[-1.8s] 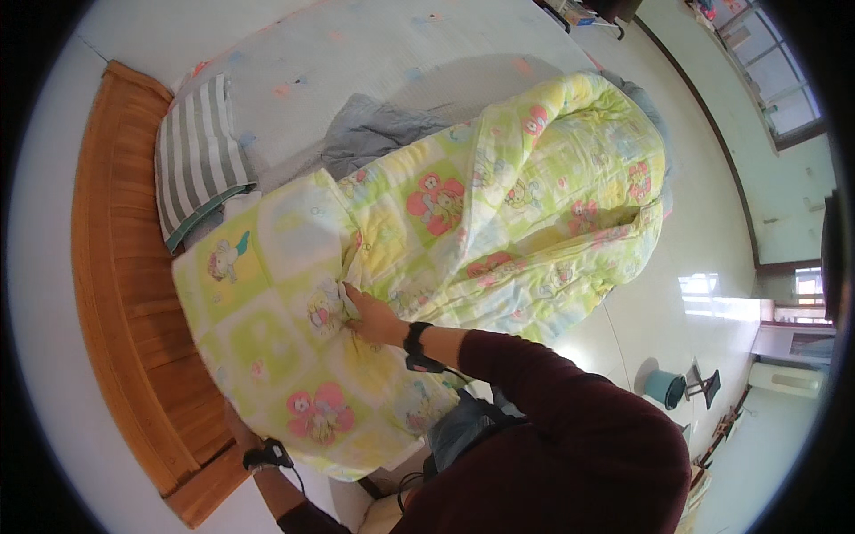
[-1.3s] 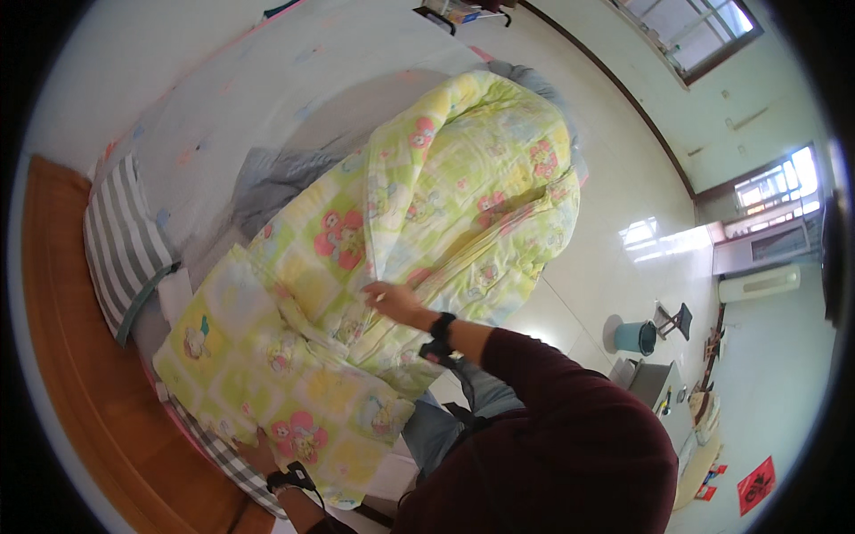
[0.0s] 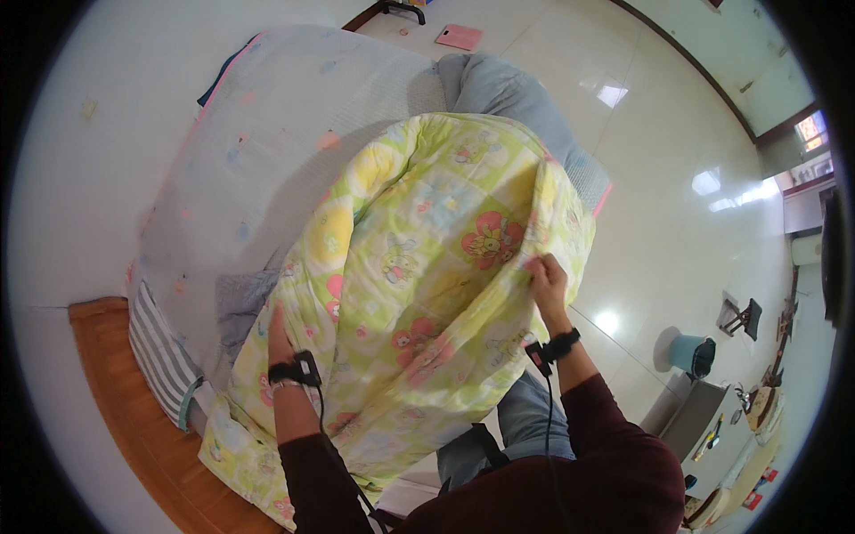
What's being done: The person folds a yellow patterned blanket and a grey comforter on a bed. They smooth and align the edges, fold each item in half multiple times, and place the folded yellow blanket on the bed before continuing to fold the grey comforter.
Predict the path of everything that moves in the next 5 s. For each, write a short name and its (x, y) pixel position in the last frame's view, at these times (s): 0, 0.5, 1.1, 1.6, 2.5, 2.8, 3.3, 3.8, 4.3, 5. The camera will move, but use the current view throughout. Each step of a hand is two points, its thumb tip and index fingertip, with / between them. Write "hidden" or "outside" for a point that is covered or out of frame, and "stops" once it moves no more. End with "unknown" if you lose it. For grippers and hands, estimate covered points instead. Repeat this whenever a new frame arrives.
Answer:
yellow patterned blanket: (398, 304) (389, 315) (416, 288) (422, 277) (414, 274) (423, 267) (387, 335) (296, 448) (307, 424) (301, 424)
left hand: (283, 306)/(300, 306) (431, 367)/(454, 345) (414, 359)/(400, 332) (414, 372)/(396, 348) (416, 369)/(402, 346) (397, 347)/(366, 328) (411, 343)/(379, 326) (330, 446)/(305, 448) (316, 450)/(288, 457) (304, 442)/(282, 441)
right hand: (535, 264)/(531, 267) (502, 237)/(495, 243) (514, 220)/(510, 215) (563, 160)/(566, 154) (532, 188)/(525, 176) (562, 160)/(554, 139) (536, 168)/(539, 157) (353, 406)/(324, 378) (334, 420)/(327, 398) (336, 429)/(318, 401)

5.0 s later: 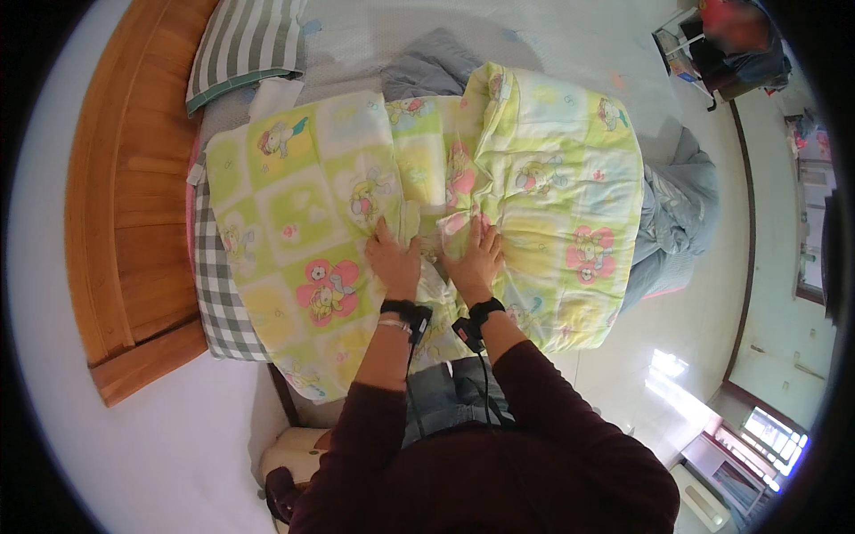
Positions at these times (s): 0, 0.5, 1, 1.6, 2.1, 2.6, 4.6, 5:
yellow patterned blanket: (427, 220) (430, 226) (444, 221) (450, 219) (466, 222) (409, 244) (322, 231) (194, 204)
left hand: (407, 241)/(381, 218) (369, 289)/(354, 257) (453, 268)/(423, 232) (478, 253)/(441, 215) (473, 272)/(446, 223) (449, 290)/(438, 248) (270, 287)/(277, 273) (277, 319)/(279, 302)
right hand: (452, 257)/(482, 217) (540, 259)/(551, 222) (472, 271)/(471, 244) (635, 241)/(624, 242) (634, 259)/(623, 257) (505, 260)/(510, 271) (402, 164)/(428, 170) (153, 89)/(178, 61)

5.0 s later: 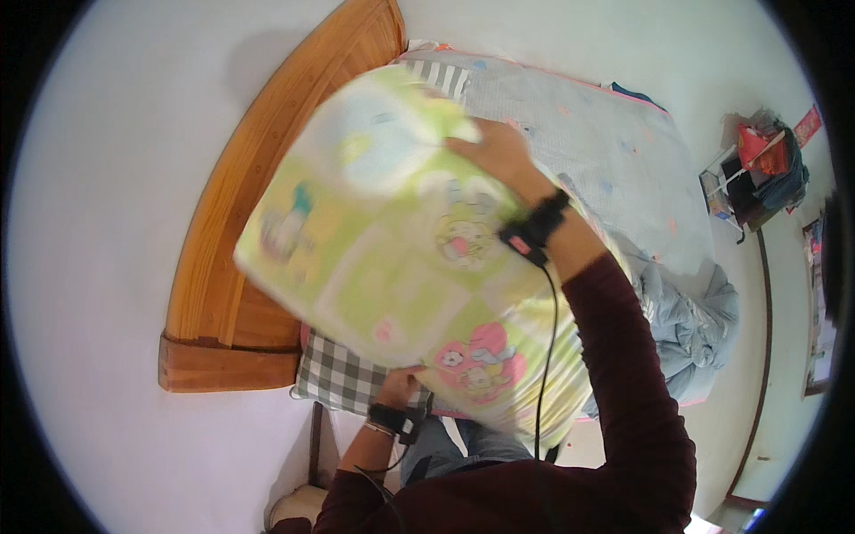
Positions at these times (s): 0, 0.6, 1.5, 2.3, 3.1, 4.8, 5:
yellow patterned blanket: (414, 254) (419, 277) (423, 283) (416, 90) (413, 93) (422, 93) (422, 93)
grey leaf-print comforter: (675, 320) (675, 320) (675, 320) (675, 320) (675, 320) (727, 342) (731, 341)
left hand: (424, 375)/(424, 362) (459, 351)/(461, 354) (337, 227)/(323, 231) (304, 60)/(307, 71) (381, 285)/(368, 250) (434, 360)/(430, 351) (473, 344)/(465, 332)
right hand: (451, 146)/(462, 135) (437, 313)/(434, 290) (490, 334)/(478, 325) (511, 59)/(498, 59) (457, 142)/(471, 126) (594, 343)/(605, 339) (545, 370)/(543, 362)

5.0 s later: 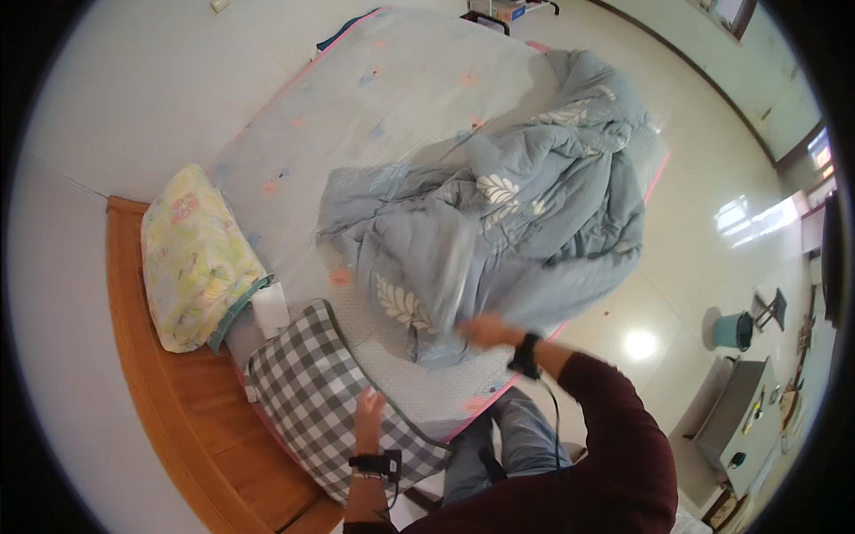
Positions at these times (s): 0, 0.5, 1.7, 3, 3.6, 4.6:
grey leaf-print comforter: (501, 214) (458, 291) (568, 124) hidden (548, 221) (445, 174)
left hand: (382, 395)/(375, 387) (403, 404)/(406, 393) (334, 511)/(338, 494) outside (384, 407)/(360, 416) (385, 205)/(350, 202)
right hand: (467, 344)/(461, 337) (481, 458)/(458, 465) (634, 213)/(619, 214) (651, 50)/(635, 46) (605, 234)/(606, 221) (543, 145)/(549, 140)

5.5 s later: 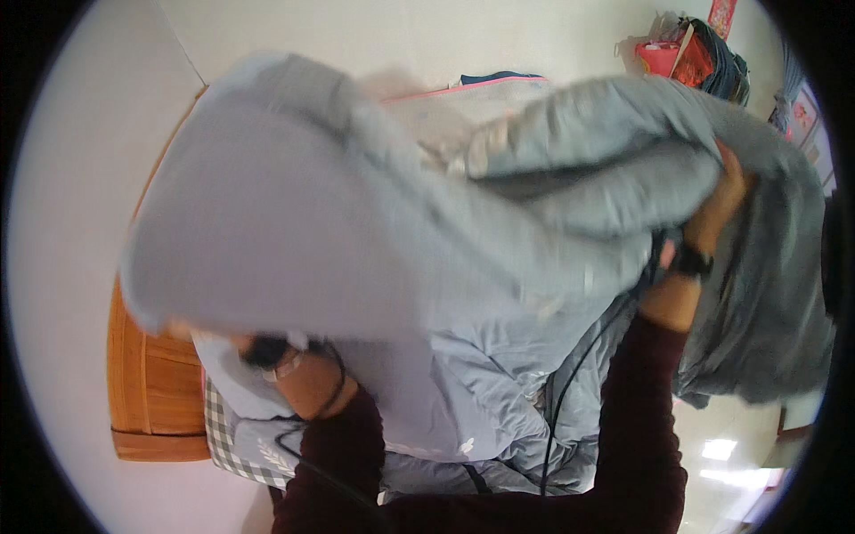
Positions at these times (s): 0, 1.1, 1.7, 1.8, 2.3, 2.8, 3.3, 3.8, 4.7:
grey leaf-print comforter: (468, 267) (404, 371) (380, 370) (376, 374) (388, 398) (527, 360) (297, 465) (350, 405) (425, 408)
left hand: (216, 212)/(208, 210) (315, 482)/(290, 501) (437, 495)/(444, 471) (456, 525)/(472, 507) outside outside/(478, 521) (227, 486)/(218, 472) (291, 498)/(287, 498) (363, 488)/(366, 492)
right hand: (719, 154)/(714, 144) (578, 453)/(581, 452) (407, 338)/(408, 324) (355, 341)/(359, 313) (356, 369)/(364, 347) (639, 415)/(638, 414) (215, 265)/(219, 257) (393, 390)/(399, 389) (554, 453)/(557, 453)

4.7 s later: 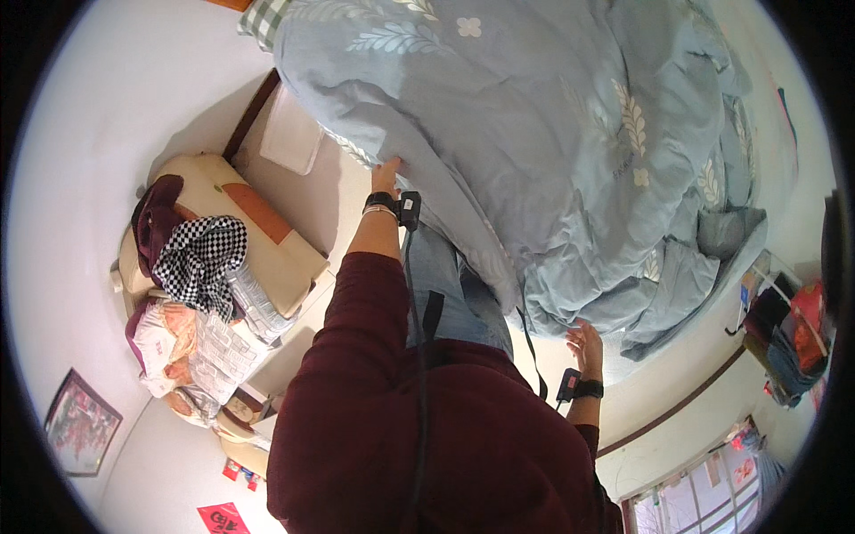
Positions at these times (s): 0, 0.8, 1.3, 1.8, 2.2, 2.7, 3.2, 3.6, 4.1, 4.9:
grey leaf-print comforter: (548, 160) (545, 141) (537, 137) (538, 152) (530, 146) (518, 136) (607, 202) (647, 246) (645, 235) (663, 242)
left hand: (398, 159)/(385, 163) (368, 152)/(385, 154) (381, 150)/(399, 151) (392, 172)/(391, 177) (389, 170)/(396, 171) (374, 149)/(386, 148) outside unknown
right hand: (585, 324)/(578, 323) (581, 314)/(574, 316) (566, 316)/(561, 319) (565, 308)/(561, 311) (563, 296)/(559, 298) (558, 326)/(554, 326) (555, 324)/(541, 320) (579, 323)/(564, 302) (571, 303)/(561, 284) (614, 316)/(615, 292)

